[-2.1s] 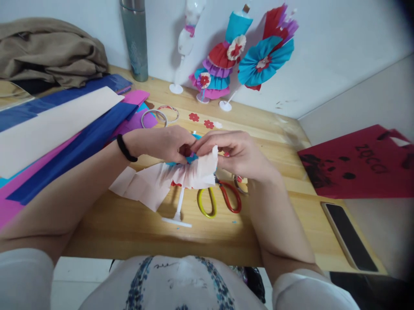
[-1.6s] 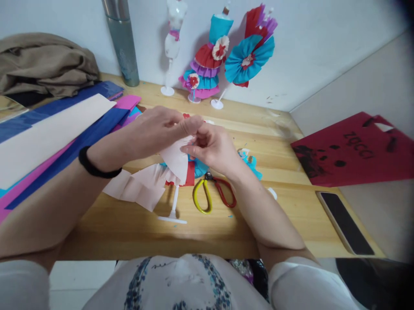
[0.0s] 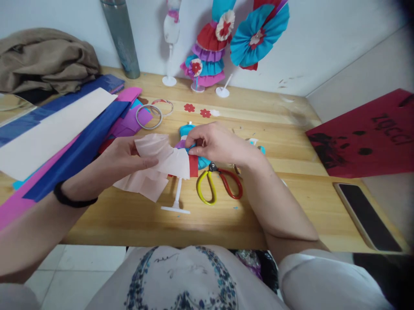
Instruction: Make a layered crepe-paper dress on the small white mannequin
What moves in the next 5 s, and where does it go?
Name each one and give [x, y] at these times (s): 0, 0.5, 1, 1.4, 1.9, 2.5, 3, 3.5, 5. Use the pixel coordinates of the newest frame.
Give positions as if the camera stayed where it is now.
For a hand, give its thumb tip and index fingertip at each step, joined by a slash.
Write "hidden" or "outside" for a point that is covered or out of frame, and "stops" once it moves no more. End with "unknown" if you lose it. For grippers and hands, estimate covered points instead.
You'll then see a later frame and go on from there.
small white mannequin with turquoise, purple and red paper dress: [185, 160] [183, 158] [184, 156] [184, 156] [184, 155] [184, 153] [176, 154] [167, 155] [169, 152]
pleated pale pink crepe-paper strip: [166, 157] [171, 170] [180, 174] [182, 176] [181, 176] [171, 170] [151, 161] [144, 163] [168, 164]
left hand: [164, 161]/[165, 149] [176, 149]/[170, 159] [180, 161]/[173, 166] [178, 163]/[171, 169] [174, 165]/[168, 171] [172, 154]/[164, 159] [156, 145]/[149, 152] [146, 142]/[143, 147] [167, 144]/[162, 146]
right hand: [193, 150]/[189, 152] [192, 151]/[186, 157] [193, 147]/[193, 154] [195, 145]/[192, 149] [196, 142]/[193, 146] [192, 136]/[191, 138] [187, 139]/[180, 140] [178, 151]/[165, 149] [181, 147]/[170, 143]

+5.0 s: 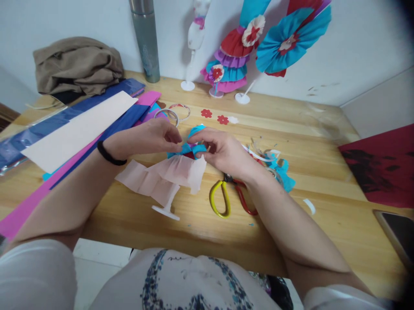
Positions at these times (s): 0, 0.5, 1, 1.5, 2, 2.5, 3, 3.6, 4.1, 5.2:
small white mannequin with turquoise, purple and red paper dress: [185, 158] [183, 156] [182, 156] [180, 156] [181, 155] [186, 160] [190, 160] [197, 159] stops
pleated pale pink crepe-paper strip: [183, 171] [185, 169] [186, 175] [190, 170] [186, 169] [188, 169] [191, 168] [207, 176] [206, 179] [197, 180]
left hand: [184, 149]/[178, 151] [174, 145]/[172, 149] [178, 142]/[173, 149] [178, 144]/[168, 150] [177, 141]/[177, 143] [172, 203]/[178, 197] [172, 178]/[182, 171] [177, 173]/[181, 173] [175, 168]/[184, 168] [185, 157]/[196, 152]
right hand: [197, 153]/[186, 149] [199, 154]/[188, 153] [193, 162]/[182, 167] [195, 156]/[191, 164] [195, 160]/[189, 165] [198, 161]/[192, 166] [197, 162]/[194, 164] [221, 171]/[206, 168] [207, 159]/[194, 142] [196, 151]/[192, 152]

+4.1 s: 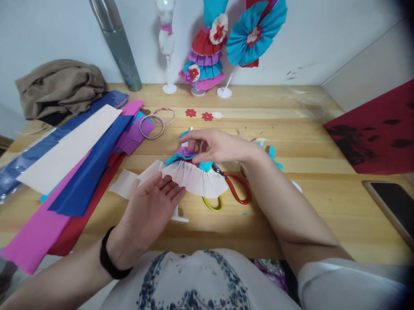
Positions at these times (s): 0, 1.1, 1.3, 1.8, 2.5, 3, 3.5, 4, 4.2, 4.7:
small white mannequin with turquoise, purple and red paper dress: [183, 160] [182, 160] [181, 159] [179, 154] [181, 154] [183, 155] [177, 154] stops
pleated pale pink crepe-paper strip: [193, 178] [185, 180] [183, 179] [187, 174] [183, 173] [181, 172] [177, 173] [176, 172] [177, 171] [179, 169]
left hand: [163, 172]/[170, 171] [172, 160]/[180, 154] [171, 158]/[180, 149] [165, 154]/[174, 146] [166, 156]/[173, 148] [167, 155]/[176, 145] [169, 157]/[175, 151] stops
right hand: [192, 159]/[180, 145] [181, 153]/[178, 155] [181, 152]/[180, 155] [195, 154]/[186, 147] [195, 162]/[180, 144] [205, 151]/[180, 141] [181, 157]/[184, 162] [182, 157]/[189, 166] [184, 155]/[190, 162] [186, 155]/[188, 161]

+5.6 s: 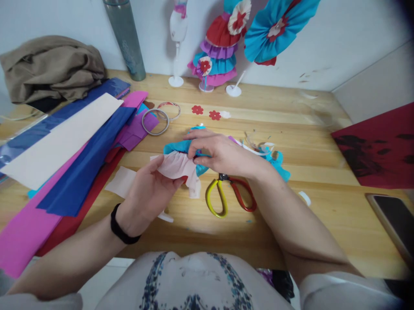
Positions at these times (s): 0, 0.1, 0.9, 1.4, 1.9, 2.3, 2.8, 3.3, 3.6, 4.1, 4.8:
left hand: [166, 156]/[174, 151] [166, 156]/[174, 152] [168, 156]/[174, 153] [168, 156]/[175, 153] [169, 156]/[175, 153] [177, 163]/[183, 154] [177, 180]/[182, 171] [178, 173]/[184, 160] [174, 160]/[183, 145] [184, 161]/[189, 156] [170, 151]/[182, 147]
right hand: [197, 158]/[191, 163] [198, 158]/[193, 163] [199, 150]/[173, 139] [200, 156]/[173, 151] [197, 148]/[184, 141] [201, 166]/[184, 146] [199, 155]/[179, 143] [196, 149]/[182, 139] [196, 142]/[186, 133] [189, 145]/[183, 140] [195, 148]/[189, 157]

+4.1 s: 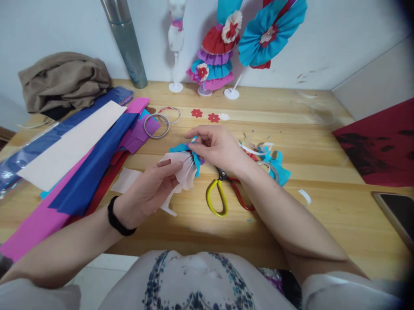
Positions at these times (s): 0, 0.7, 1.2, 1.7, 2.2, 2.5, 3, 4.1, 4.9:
small white mannequin with turquoise, purple and red paper dress: [186, 152] [186, 150] [184, 150] [181, 151] [180, 148] [177, 153] stops
pleated pale pink crepe-paper strip: [182, 168] [179, 163] [173, 160] [170, 158] [172, 157] [172, 147] [175, 155] [171, 160] [172, 163]
left hand: [184, 161]/[189, 157] [170, 152]/[182, 148] [164, 148]/[177, 145] [162, 149]/[175, 145] [159, 150]/[169, 145] [159, 152]/[170, 146] [158, 151]/[169, 147] [169, 152]/[176, 147] [170, 159]/[172, 151]
right hand: [188, 146]/[183, 142] [195, 149]/[189, 158] [191, 166]/[184, 161] [184, 159]/[189, 160] [189, 158]/[181, 155] [190, 146]/[187, 150] [193, 160]/[185, 162] [192, 167]/[182, 170] [194, 155]/[179, 158]

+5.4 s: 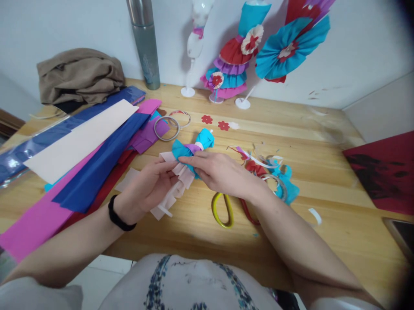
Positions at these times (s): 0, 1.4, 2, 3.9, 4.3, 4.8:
small white mannequin with turquoise, purple and red paper dress: [187, 158] [190, 159] [195, 132] hidden [196, 161] [196, 160]
pleated pale pink crepe-paper strip: [182, 171] [178, 166] [215, 154] hidden [216, 193] [208, 186]
left hand: [179, 162]/[183, 156] [176, 192]/[162, 193] [205, 168]/[193, 180] [220, 163]/[214, 167] [213, 190]/[206, 198] [207, 185]/[195, 194]
right hand: [197, 166]/[178, 160] [215, 149]/[203, 152] [228, 128]/[226, 151] unknown

